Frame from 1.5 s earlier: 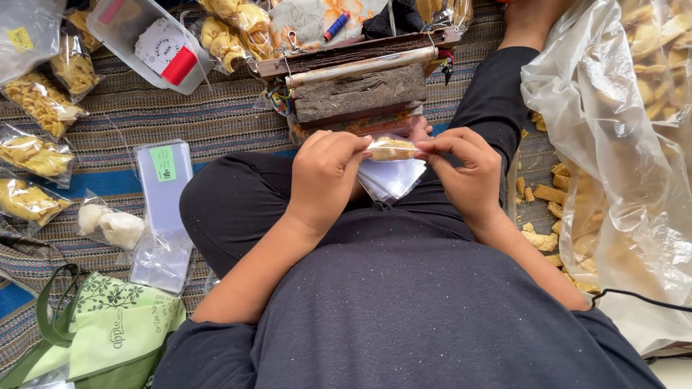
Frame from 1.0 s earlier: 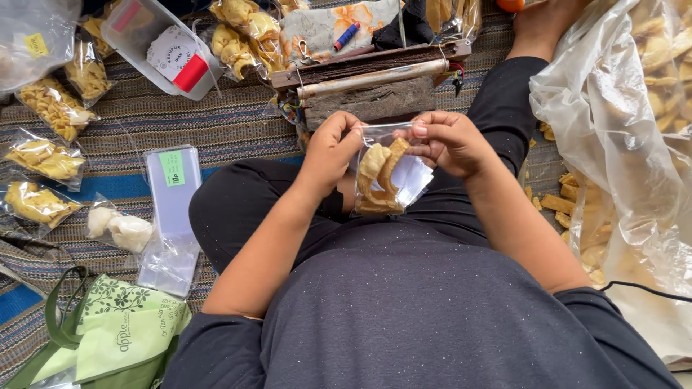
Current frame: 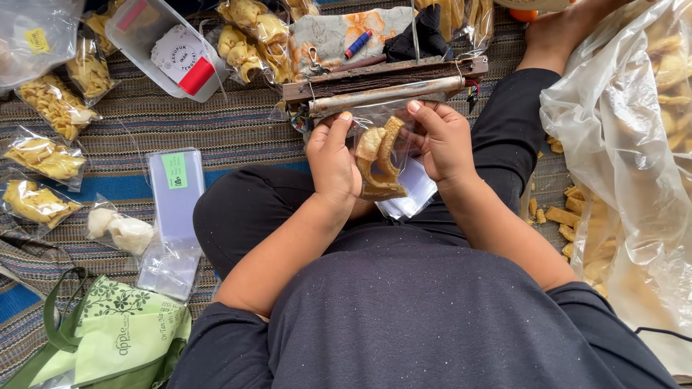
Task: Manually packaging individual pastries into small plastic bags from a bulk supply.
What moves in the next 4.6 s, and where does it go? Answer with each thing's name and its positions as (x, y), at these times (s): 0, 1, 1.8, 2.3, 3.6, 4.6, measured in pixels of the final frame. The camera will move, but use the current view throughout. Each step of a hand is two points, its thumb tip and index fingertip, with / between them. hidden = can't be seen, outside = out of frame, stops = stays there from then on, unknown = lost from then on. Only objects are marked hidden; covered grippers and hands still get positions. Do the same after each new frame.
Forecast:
small clear bag of pastries: (381, 153) (381, 152) (384, 207) (379, 205) hidden hidden
small clear plastic bag: hidden hidden hidden hidden (406, 189) (382, 198)
left hand: (345, 119)/(341, 129) (346, 116)/(342, 125) (356, 194)/(356, 199) (383, 223)/(352, 164) (378, 210)/(378, 188) (366, 192)/(369, 190)
right hand: (409, 104)/(412, 105) (412, 104)/(413, 104) (422, 196)/(425, 194) (398, 233)/(395, 201) (446, 173)/(438, 176) (639, 200)/(639, 200)

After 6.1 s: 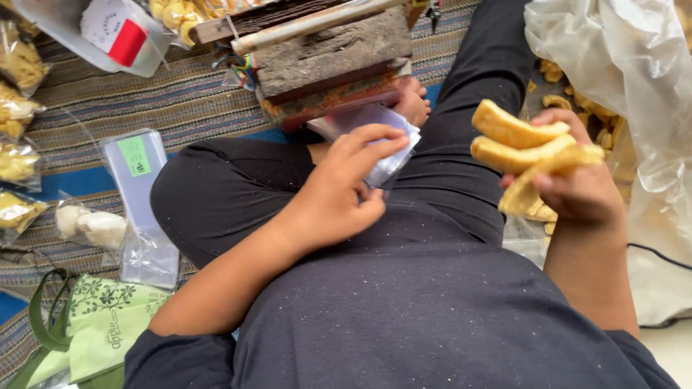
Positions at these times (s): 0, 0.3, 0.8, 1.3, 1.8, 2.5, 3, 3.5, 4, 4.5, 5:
small clear plastic bag: (378, 140) (364, 136) (337, 136) (372, 149) (378, 157) (399, 154) (385, 148) (374, 137) stops
handful of yellow pastry strips: (530, 151) (456, 180) (418, 161) (396, 165) (424, 173) (395, 158) (378, 158) (373, 151) stops
yellow pastry strip: hidden hidden hidden hidden hidden hidden hidden (523, 154) (516, 169) hidden hidden
left hand: (371, 194)/(411, 143) (381, 176)/(401, 136) (375, 171)/(394, 133) (374, 173)/(380, 131) (370, 180)/(381, 138) (399, 208)/(386, 130) (387, 185)/(383, 144) (387, 175)/(376, 147) (384, 174)/(375, 152) (382, 176)/(370, 139) (384, 175)/(377, 149)
right hand: (537, 184)/(537, 129) (456, 220)/(471, 168) (413, 168)/(425, 115) (406, 178)/(392, 151) (447, 194)/(487, 206) (412, 165)/(422, 158) (474, 152)/(484, 128) (536, 155)/(540, 155) (549, 138)/(548, 135) (522, 144)/(527, 120) (543, 155)/(567, 154)

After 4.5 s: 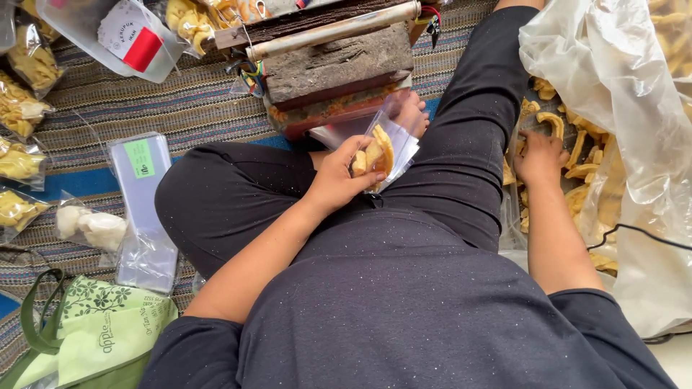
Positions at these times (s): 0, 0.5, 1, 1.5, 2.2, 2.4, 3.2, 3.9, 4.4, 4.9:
small clear plastic bag: (382, 146) (384, 142) (401, 154) (393, 154) (405, 188) (415, 205) (387, 173) (368, 155) (350, 117) (348, 108)
handful of yellow pastry strips: (374, 156) (378, 154) (390, 165) (379, 166) (401, 188) (409, 204) (383, 176) (367, 160) (350, 122) (348, 116)
short yellow pastry piece: hidden hidden (500, 108) (382, 160) (401, 186) (409, 201) hidden hidden hidden hidden
left hand: (386, 177)/(376, 141) (389, 175)/(382, 151) (397, 190)/(395, 159) (392, 190)/(388, 153) (374, 189)/(374, 180) (379, 206)/(376, 205) (364, 164)/(363, 155) (348, 129)/(343, 130) (308, 74)/(308, 82) (301, 61)/(298, 72)
right hand: (519, 156)/(524, 133) (540, 166)/(562, 166) (508, 118)/(534, 108) (424, 158)/(439, 114) (446, 193)/(454, 188) (460, 209)/(476, 203) (412, 163)/(419, 139) (392, 130)/(401, 135) (377, 60)/(378, 63) (369, 43)/(372, 48)

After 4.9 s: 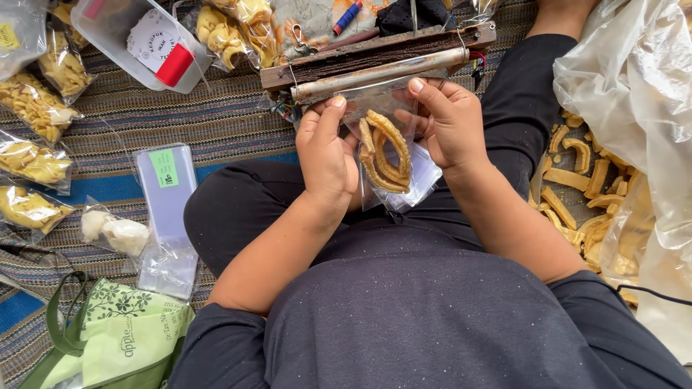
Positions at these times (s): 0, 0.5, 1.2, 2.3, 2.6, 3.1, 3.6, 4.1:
small clear plastic bag: (384, 145) (382, 141) (383, 143) (393, 180) (392, 237) hidden hidden hidden
handful of yellow pastry strips: (384, 152) (382, 149) (383, 151) (393, 187) (392, 239) hidden hidden hidden
left hand: (341, 99)/(336, 108) (341, 94)/(332, 108) (343, 96)/(334, 108) (319, 171)/(344, 169) (371, 286)/(376, 174) (370, 189)/(384, 178) (375, 192)/(368, 188) (373, 195)/(371, 167)
right hand: (411, 82)/(411, 85) (411, 78)/(412, 82) (413, 80)/(414, 84) (400, 223)/(407, 193) (412, 256)/(409, 238) (464, 163)/(465, 146) (387, 208)/(390, 186) (499, 167)/(500, 165)

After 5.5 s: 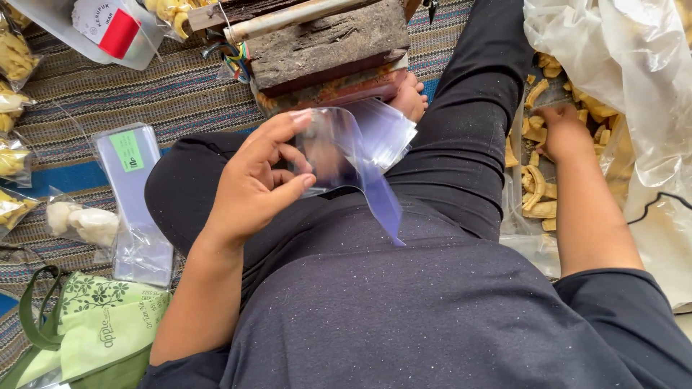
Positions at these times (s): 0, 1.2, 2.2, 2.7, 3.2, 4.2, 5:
small clear plastic bag: (346, 164) (417, 125) (384, 153) (375, 146) (374, 159) (398, 160) (393, 167)
handful of yellow pastry strips: hidden (618, 133) (410, 160) (391, 165) (384, 167) (399, 157) (386, 163)
left hand: (311, 178)/(307, 124) (409, 152)/(436, 132) (378, 177)/(391, 126) (370, 179)/(392, 132) (376, 180)/(397, 148) (387, 188)/(389, 160) (389, 206)/(394, 156)
right hand: (552, 144)/(538, 113) (603, 150)/outside (401, 204)/(425, 143) (398, 169)/(401, 162) (388, 173)/(389, 165) (423, 154)/(449, 153) (418, 159)/(412, 149)

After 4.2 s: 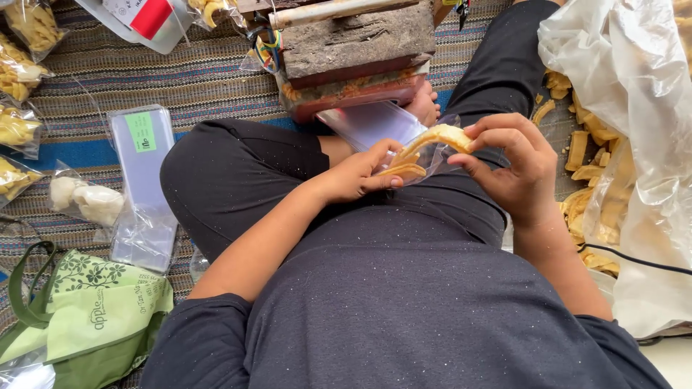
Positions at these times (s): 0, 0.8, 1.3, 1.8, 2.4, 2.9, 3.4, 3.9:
left hand: (405, 184)/(407, 158) (406, 200)/(413, 153) (403, 181)/(400, 154) (408, 180)/(411, 139) (406, 171)/(396, 148) (403, 189)/(403, 149) (406, 181)/(410, 140) (403, 182)/(406, 144)
right hand: (450, 148)/(475, 148) (445, 152)/(441, 142) (463, 139)/(465, 135) (450, 164)/(441, 137) (452, 155)/(449, 150) (471, 136)/(488, 129) (456, 185)/(443, 143) (455, 186)/(446, 144)

